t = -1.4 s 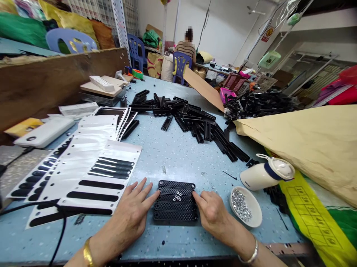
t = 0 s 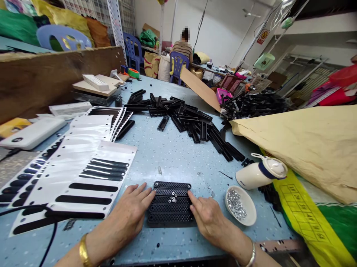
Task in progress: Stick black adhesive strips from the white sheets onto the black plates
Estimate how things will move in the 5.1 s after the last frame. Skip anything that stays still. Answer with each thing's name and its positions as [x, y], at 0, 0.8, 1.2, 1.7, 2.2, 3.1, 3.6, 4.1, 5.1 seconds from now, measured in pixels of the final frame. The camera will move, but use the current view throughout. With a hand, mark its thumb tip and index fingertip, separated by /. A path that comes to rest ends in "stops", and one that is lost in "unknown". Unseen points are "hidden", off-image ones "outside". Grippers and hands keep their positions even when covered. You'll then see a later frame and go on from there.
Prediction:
left hand: [139, 205]/[159, 193] [143, 205]/[159, 193] [143, 204]/[160, 194] [143, 205]/[160, 193] [157, 201]/[174, 190] [149, 216]/[166, 201] [138, 219]/[157, 201] [134, 218]/[157, 201] [131, 223]/[156, 199]
right hand: [194, 208]/[188, 192] [199, 203]/[190, 192] [200, 205]/[188, 192] [202, 204]/[191, 199] [180, 193]/[178, 198] [192, 212]/[180, 199] [203, 215]/[189, 201] [204, 217]/[190, 201] [202, 219]/[188, 201]

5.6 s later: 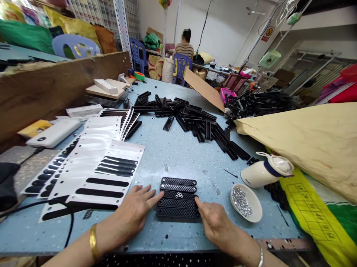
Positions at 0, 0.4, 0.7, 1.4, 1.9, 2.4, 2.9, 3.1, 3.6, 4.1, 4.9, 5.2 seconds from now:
right hand: [206, 213]/[193, 199] [202, 207]/[193, 200] [201, 207]/[192, 200] [199, 203]/[192, 201] [200, 203]/[192, 199] [200, 203]/[192, 199] [194, 198]/[187, 192] [190, 207]/[181, 202] [194, 214]/[182, 201] [197, 216]/[183, 199] [202, 221]/[188, 203] [206, 218]/[195, 206]

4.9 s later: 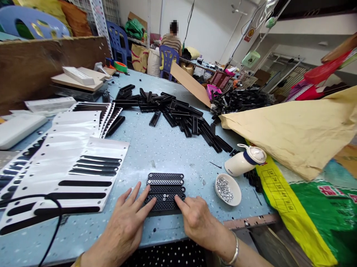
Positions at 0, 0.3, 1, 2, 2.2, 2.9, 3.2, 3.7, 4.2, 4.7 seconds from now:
left hand: [138, 215]/[157, 199] [139, 215]/[156, 199] [126, 217]/[148, 201] [145, 218]/[164, 203] [146, 219]/[165, 206] [138, 224]/[157, 207] [139, 223]/[157, 207] [138, 222]/[158, 208] [132, 225]/[152, 208] [129, 228]/[151, 209]
right hand: [188, 212]/[175, 197] [192, 208]/[182, 199] [194, 209]/[182, 198] [183, 211]/[171, 199] [183, 213]/[169, 200] [188, 215]/[175, 202] [188, 217]/[175, 203] [190, 225]/[176, 205] [199, 220]/[184, 206] [195, 216]/[183, 207]

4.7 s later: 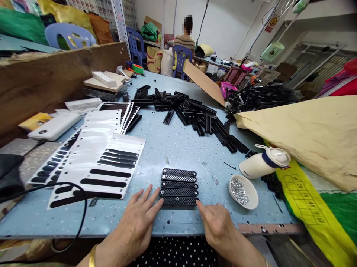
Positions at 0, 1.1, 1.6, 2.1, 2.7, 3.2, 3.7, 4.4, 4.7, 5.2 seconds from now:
white backing sheet with several black strips: [114, 165] [114, 165] [114, 165] [114, 165] [114, 165] [114, 165] [114, 165] [114, 165] [114, 165] [96, 185]
left hand: [147, 215]/[165, 200] [100, 204]/[107, 191] [114, 191]/[119, 193] [153, 202]/[161, 203] [151, 210]/[165, 197] [153, 214]/[163, 198] [157, 215]/[165, 199] unknown
right hand: [208, 213]/[196, 202] [250, 199]/[249, 196] [253, 199]/[251, 192] [191, 213]/[183, 202] [183, 214]/[178, 200] [184, 215]/[178, 200] [183, 216]/[177, 199] [185, 208]/[178, 198] [171, 221]/[163, 213] [117, 213]/[109, 213]

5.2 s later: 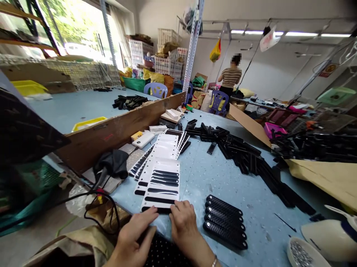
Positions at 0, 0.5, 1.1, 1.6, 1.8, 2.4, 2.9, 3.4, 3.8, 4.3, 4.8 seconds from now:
white backing sheet with several black strips: [163, 185] [179, 181] [174, 231] [174, 206] [183, 204] [183, 204] hidden hidden hidden hidden hidden
white backing sheet, nearly empty: [162, 152] [162, 152] [162, 152] [162, 152] [161, 163] [165, 153] [188, 173] [185, 193] [187, 194] stops
black adhesive strip: [143, 194] [143, 194] [143, 194] [143, 194] [150, 195] [164, 199] [178, 202] [167, 236] [171, 239] [171, 236] [173, 234]
left hand: [150, 225]/[159, 213] [161, 185]/[161, 172] [164, 245]/[171, 245] [144, 198]/[149, 189] [142, 190]/[142, 182] [161, 157]/[154, 151] [175, 188]/[174, 174] [166, 237]/[168, 227] [165, 231]/[167, 229] [165, 230]/[167, 230] [165, 223]/[166, 228]
right hand: [174, 215]/[169, 212] [196, 185]/[193, 196] [187, 229]/[184, 229] [185, 188]/[179, 187] [169, 191]/[168, 186] [165, 171]/[163, 170] [181, 203]/[183, 192] [180, 242]/[178, 228] [177, 243]/[175, 229] [174, 239]/[170, 229] [175, 238]/[169, 225]

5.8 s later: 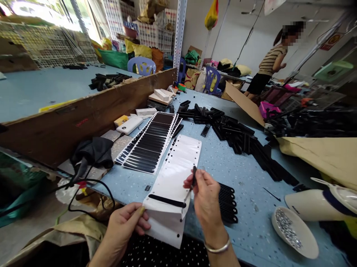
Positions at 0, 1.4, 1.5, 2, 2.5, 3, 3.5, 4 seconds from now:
white backing sheet, nearly empty: [175, 182] [174, 173] stops
black adhesive strip: [193, 182] [240, 217] [239, 213] [223, 214] [212, 211] stops
black textured plate: [224, 217] [224, 217] [216, 207] [214, 215] [210, 214] stops
left hand: [150, 207]/[148, 215] [199, 204]/[195, 197] [199, 204]/[197, 196] [200, 209]/[202, 202] [200, 209]/[203, 205] [200, 209]/[203, 205] [200, 209]/[205, 201] [200, 211]/[207, 208]
right hand: [197, 171]/[190, 176] [243, 223]/[239, 216] [243, 219]/[240, 213] [235, 222]/[229, 216] [224, 218]/[218, 213] [222, 217]/[216, 214] [221, 216]/[215, 212] [218, 216]/[214, 210]

